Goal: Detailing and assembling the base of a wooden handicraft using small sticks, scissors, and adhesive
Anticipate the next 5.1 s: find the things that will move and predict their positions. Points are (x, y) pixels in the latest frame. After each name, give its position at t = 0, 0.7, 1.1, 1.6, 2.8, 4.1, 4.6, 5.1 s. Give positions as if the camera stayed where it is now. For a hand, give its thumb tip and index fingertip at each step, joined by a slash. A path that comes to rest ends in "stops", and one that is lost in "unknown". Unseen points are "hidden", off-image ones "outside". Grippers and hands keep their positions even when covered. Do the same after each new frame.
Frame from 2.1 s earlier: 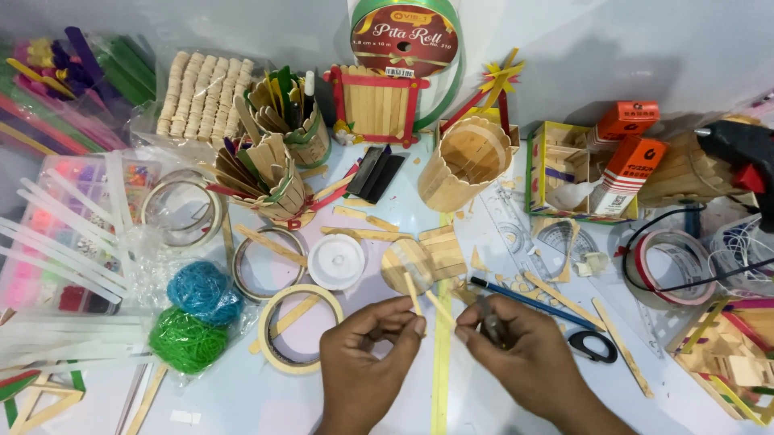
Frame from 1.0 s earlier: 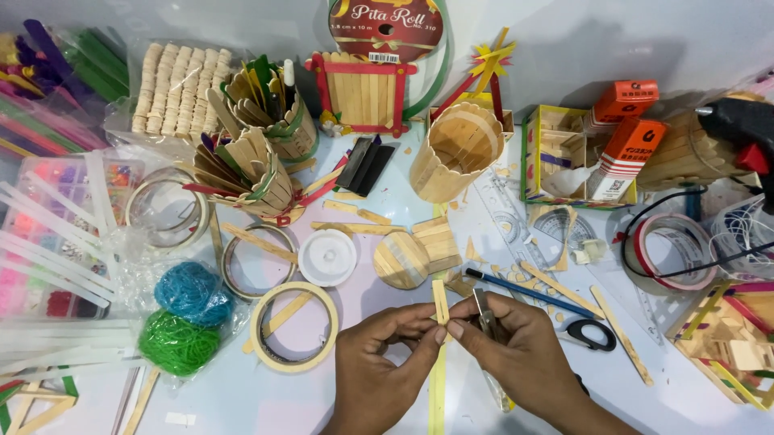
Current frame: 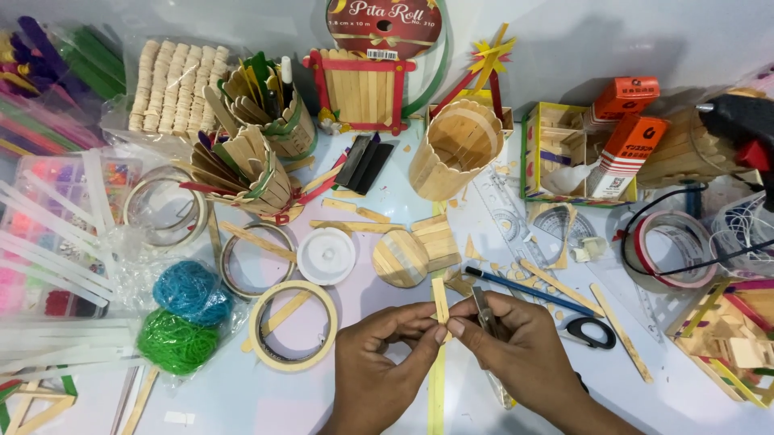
thin wooden stick: (438, 309) (429, 304) (429, 306) (438, 318) (442, 324) (440, 322) (446, 323) (447, 324)
thin wooden stick: (445, 307) (448, 327) (450, 341) stops
utility knife with yellow end: (492, 344) (483, 336) (495, 328) stops
left hand: (444, 331)/(436, 309) (434, 326)/(427, 300) (430, 330)/(430, 305) (435, 342)/(438, 315) (438, 348)/(441, 321) (436, 344)/(441, 319) (443, 347)/(446, 309) (442, 350)/(447, 312)
right hand: (450, 323)/(447, 324) (447, 336)/(460, 343) (483, 334)/(448, 308) (458, 350)/(443, 317) (458, 349)/(439, 321) (453, 348)/(436, 317) (470, 328)/(458, 316) (468, 330)/(460, 318)

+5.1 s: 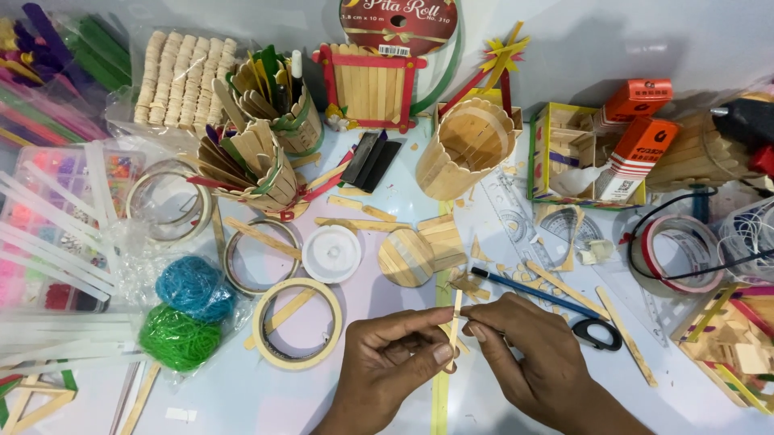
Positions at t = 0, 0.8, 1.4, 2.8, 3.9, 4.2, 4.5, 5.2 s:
left hand: (449, 352)/(455, 314) (447, 342)/(451, 321) (442, 343)/(448, 330) (445, 341)/(456, 320) (440, 346)/(446, 320) (442, 348)/(449, 323) (444, 353)/(450, 328) (446, 354)/(452, 331)
right hand: (477, 333)/(468, 321) (467, 335)/(458, 326) (462, 340)/(457, 332) (472, 333)/(463, 326) (465, 351)/(458, 316) (464, 347)/(459, 321) stops

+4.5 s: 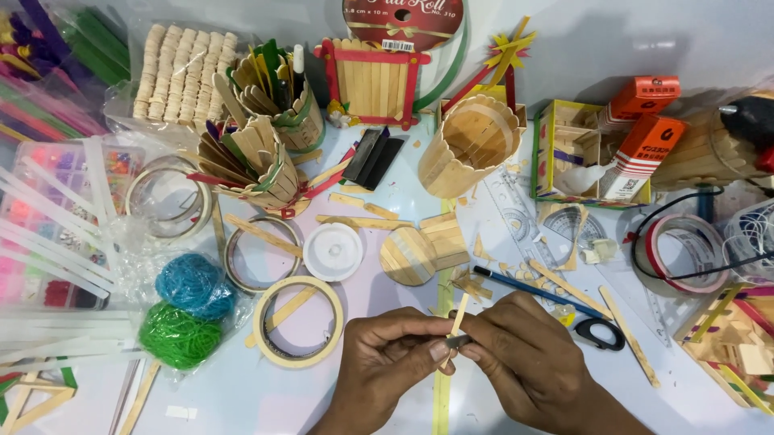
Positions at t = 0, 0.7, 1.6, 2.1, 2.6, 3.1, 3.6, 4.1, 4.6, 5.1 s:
utility knife with yellow end: (510, 331) (510, 333) (512, 332) (510, 339) (510, 345) stops
right hand: (469, 345)/(455, 321) (467, 345)/(455, 320) (471, 349)/(459, 323) (484, 334)/(474, 320) (482, 334)/(469, 331) (478, 336)/(464, 334) (475, 338)/(462, 335) (473, 343)/(458, 338) stops

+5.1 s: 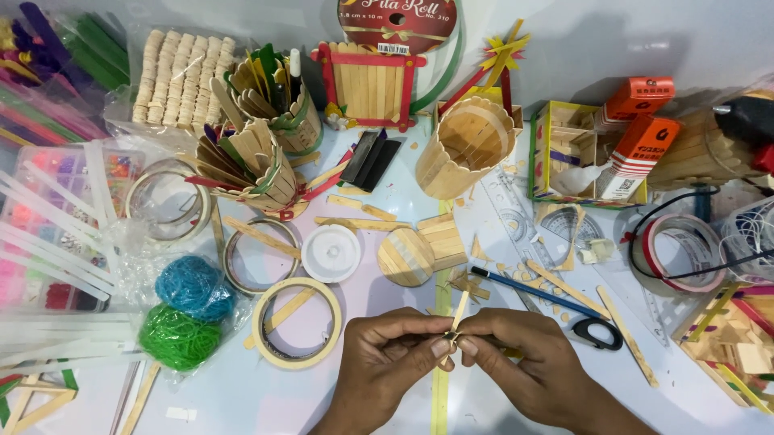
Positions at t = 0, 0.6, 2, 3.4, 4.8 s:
thin wooden stick: (455, 327) (455, 325) (452, 320) (446, 308) (461, 281)
utility knife with yellow end: (505, 349) (506, 347) (504, 341) (514, 319) (537, 294)
left hand: (449, 349)/(453, 324) (448, 344)/(454, 320) (442, 343)/(448, 317) (446, 327)/(436, 300) (447, 299)/(458, 275)
right hand: (467, 344)/(454, 342) (466, 344)/(456, 342) (460, 336)/(463, 337) (490, 309)/(482, 297) (498, 310)/(488, 303)

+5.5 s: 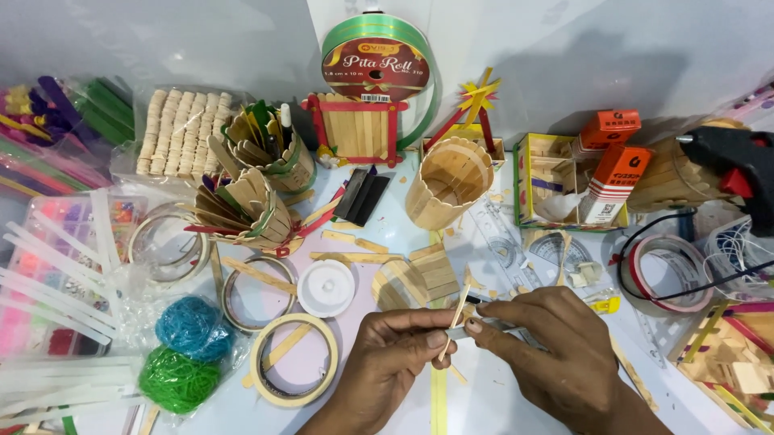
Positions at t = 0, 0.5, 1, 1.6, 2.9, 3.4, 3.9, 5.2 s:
thin wooden stick: (455, 321) (455, 320) (456, 319) (456, 320) (458, 340) (461, 341) (459, 339) (458, 335)
utility knife with yellow end: (527, 321) (532, 318) (533, 316) (534, 315) (521, 321) (521, 322) (509, 327) (515, 333)
left hand: (442, 341)/(454, 313) (443, 342)/(452, 313) (444, 341)/(451, 317) (444, 339)/(451, 318) (452, 340)/(455, 335) stops
right hand: (501, 332)/(470, 327) (501, 331)/(471, 319) (509, 334)/(474, 317) (506, 329)/(475, 316) (489, 336)/(472, 331) (484, 342)/(474, 330) (480, 342)/(473, 330) (482, 333)/(476, 328)

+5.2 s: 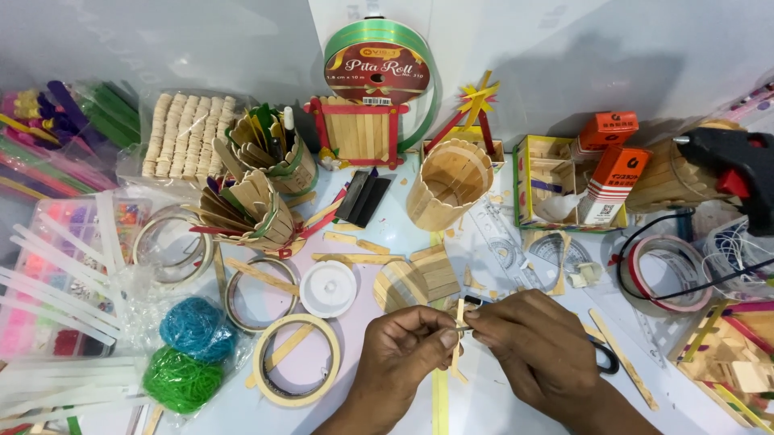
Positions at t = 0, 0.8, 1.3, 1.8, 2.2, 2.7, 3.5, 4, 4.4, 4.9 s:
thin wooden stick: (458, 335) (443, 319) (445, 318) (450, 322) (453, 328) (444, 320) (457, 332) (465, 340) stops
utility knife with yellow end: (515, 331) (517, 331) (510, 332) (499, 342) (502, 340) (517, 322) (520, 336) (523, 341) (523, 342) (523, 348)
left hand: (455, 334)/(458, 336) (439, 315)/(440, 316) (440, 316)/(441, 316) (446, 325)/(447, 325) (445, 331)/(444, 337) (436, 318)/(438, 321) (452, 331)/(454, 333) (460, 340)/(461, 342) stops
right hand: (482, 331)/(476, 327) (494, 320)/(480, 302) (475, 322)/(461, 317) (457, 337)/(456, 343) (464, 335)/(464, 344) (479, 313)/(468, 310) (495, 335)/(480, 336) (489, 337)/(478, 344) (489, 338)/(476, 346) (489, 345)/(479, 356)

